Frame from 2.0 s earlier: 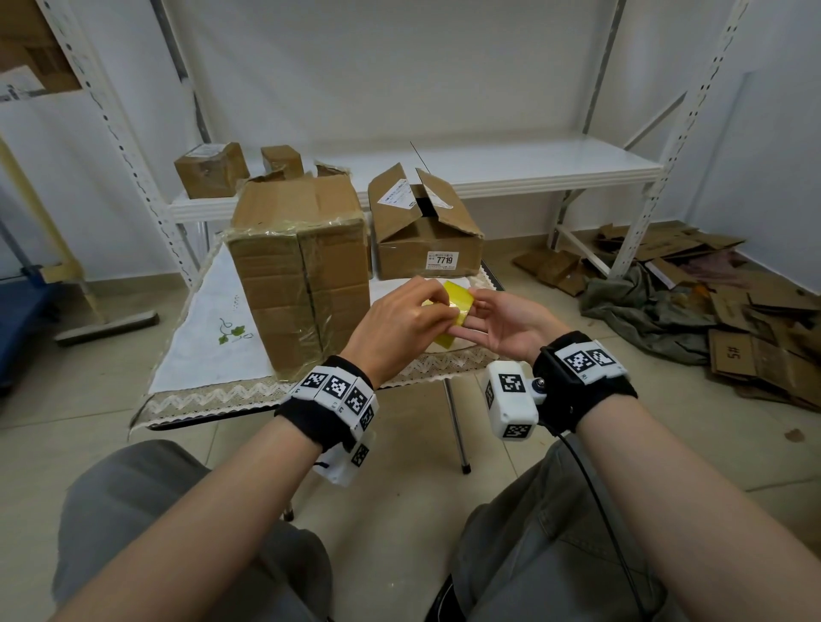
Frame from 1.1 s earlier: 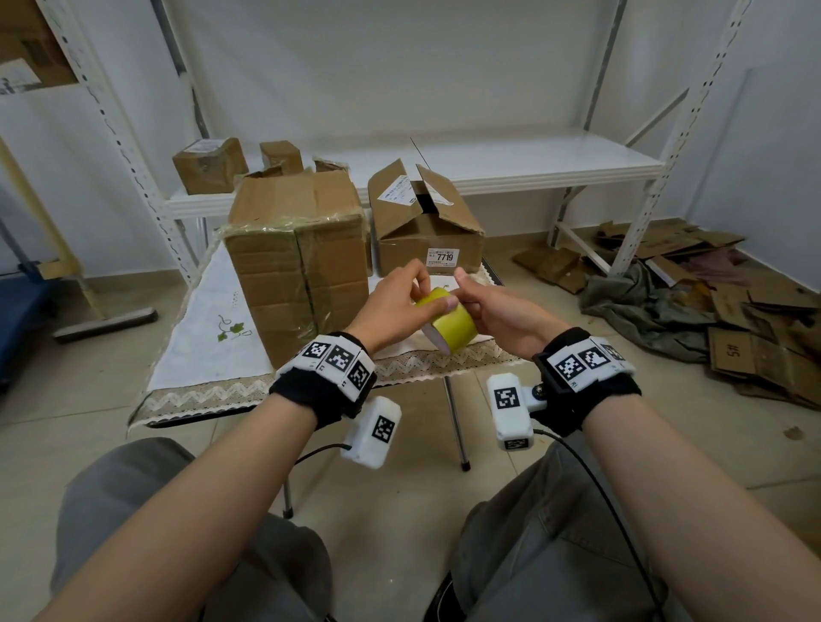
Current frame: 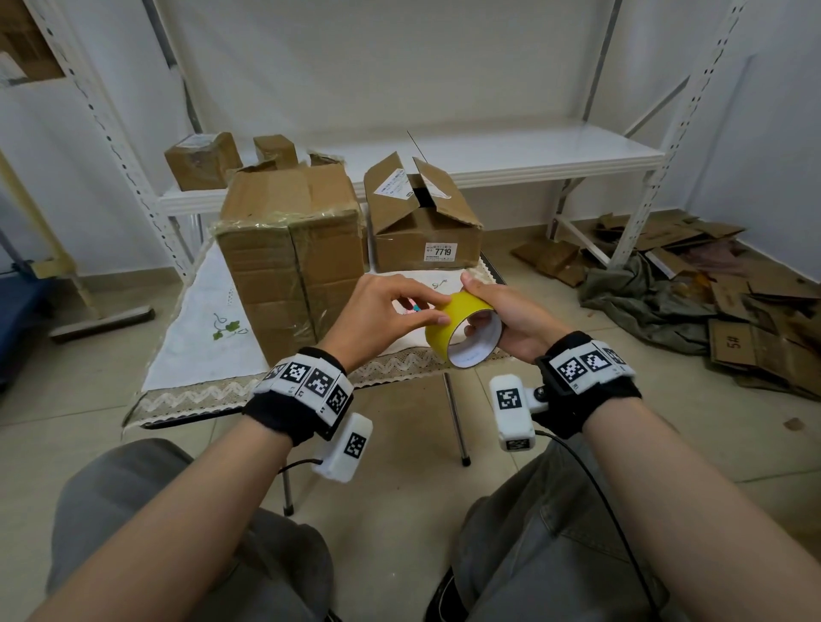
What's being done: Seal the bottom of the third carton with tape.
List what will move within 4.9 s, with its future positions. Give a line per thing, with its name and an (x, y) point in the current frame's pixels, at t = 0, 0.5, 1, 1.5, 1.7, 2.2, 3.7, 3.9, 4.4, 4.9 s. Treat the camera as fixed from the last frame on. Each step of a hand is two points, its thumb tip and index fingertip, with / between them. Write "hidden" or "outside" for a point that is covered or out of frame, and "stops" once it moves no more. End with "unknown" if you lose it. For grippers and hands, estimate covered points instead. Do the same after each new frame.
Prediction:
yellow tape roll: (464, 330) (466, 333) (464, 350) (466, 362) (466, 355) (455, 315) (459, 332) (460, 333) (460, 357) (461, 312)
left hand: (447, 317)/(446, 300) (467, 347)/(475, 298) (455, 323)/(461, 318) (455, 334)/(457, 331) (454, 329)/(454, 326) (465, 349)/(459, 279) (446, 296)/(443, 293) (448, 300)/(444, 296) (444, 330)/(446, 329) (463, 324)/(458, 270)
right hand: (460, 274)/(452, 294) (455, 282)/(459, 297) (443, 300)/(462, 320) (440, 328)/(469, 330) (443, 316)/(469, 326) (457, 265)/(433, 282) (449, 293)/(436, 304) (450, 296)/(434, 307) (437, 324)/(421, 327) (458, 277)/(437, 278)

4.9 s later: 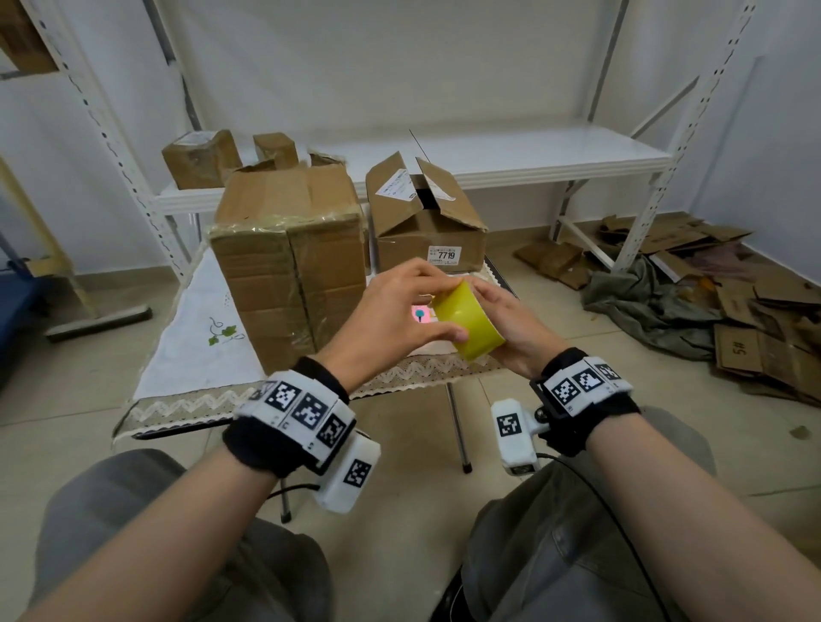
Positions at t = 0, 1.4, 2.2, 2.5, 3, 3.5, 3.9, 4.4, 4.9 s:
yellow tape roll: (467, 321) (474, 293) (474, 306) (474, 306) (477, 308) (484, 303) (475, 256) (429, 184) (392, 203)
left hand: (469, 335)/(464, 278) (481, 308)/(457, 290) (456, 290)/(454, 290) (455, 299)/(451, 294) (463, 306)/(456, 283) (464, 289)/(465, 286) (456, 221)/(449, 215) (250, 166)/(225, 160) (223, 209)/(197, 210)
right hand: (464, 283)/(442, 284) (475, 265)/(468, 265) (469, 271)/(459, 274) (467, 278)/(460, 280) (472, 275)/(459, 281) (477, 273)/(468, 275) (496, 246)/(470, 251) (390, 163)/(443, 187) (343, 212)/(392, 211)

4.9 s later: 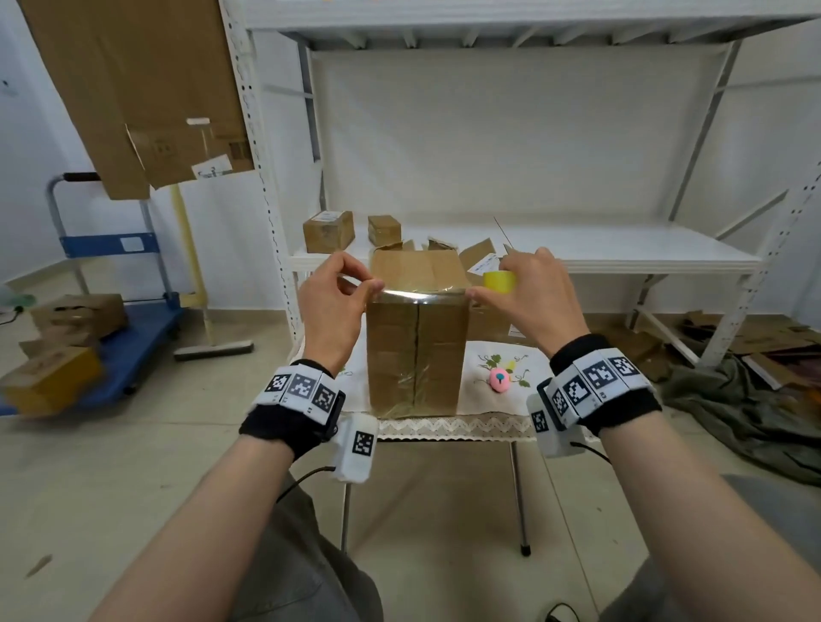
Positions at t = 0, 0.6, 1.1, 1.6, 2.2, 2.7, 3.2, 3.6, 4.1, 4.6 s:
yellow tape roll: (500, 285) (492, 280) (501, 304) (500, 305) (510, 300) (524, 288) (508, 285) (511, 284) stops
small pink cutter: (499, 380) (499, 380) (499, 380) (499, 380) (499, 380) (499, 380) (496, 379) (512, 336) (498, 318) (486, 312)
left hand: (383, 278)/(370, 278) (379, 276)/(364, 269) (379, 284)/(382, 278) (416, 297)/(421, 279) (493, 298)/(500, 270) (496, 292)/(503, 290) (481, 288)/(487, 285) (492, 282)/(492, 285) (485, 282)/(486, 281) (485, 281)/(485, 280)
right hand: (464, 288)/(498, 290) (452, 284)/(487, 260) (458, 275)/(487, 284) (455, 280)/(492, 300) (495, 265)/(504, 288) (569, 304)/(555, 303) (505, 384)/(496, 385) (511, 340)/(506, 344) (497, 320)/(492, 318) (475, 308)/(486, 305)

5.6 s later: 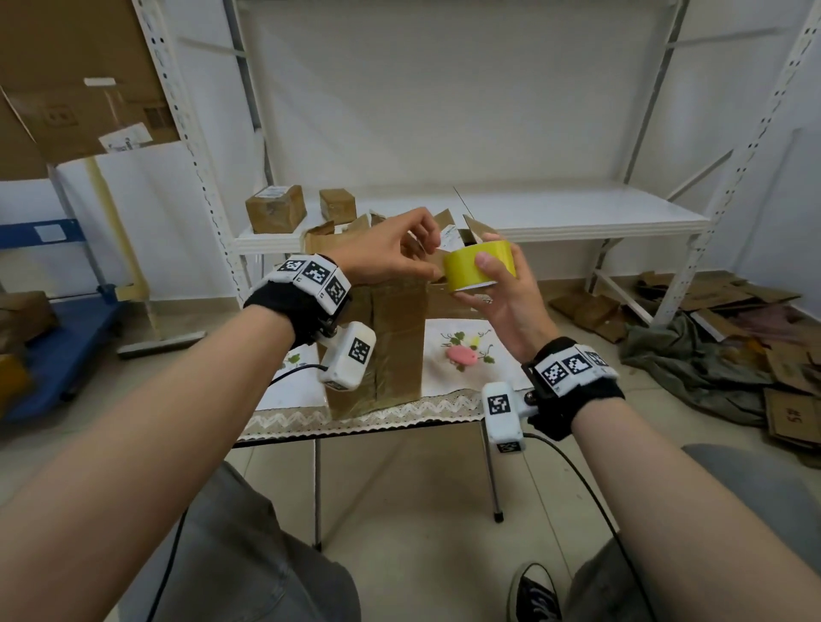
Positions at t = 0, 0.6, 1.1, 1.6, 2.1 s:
yellow tape roll: (478, 265) (491, 344) (492, 355) (495, 372) hidden
tall taped cardboard carton: (373, 322) (373, 322) (365, 323) (348, 274) (292, 221)
left hand: (443, 272)/(436, 248) (452, 281)/(447, 275) (367, 259)/(378, 230) (301, 180)/(319, 227) (280, 270)/(247, 209)
right hand: (474, 256)/(481, 241) (480, 358)/(501, 345) (380, 258)/(400, 231) (388, 188)/(383, 235) (341, 263)/(347, 195)

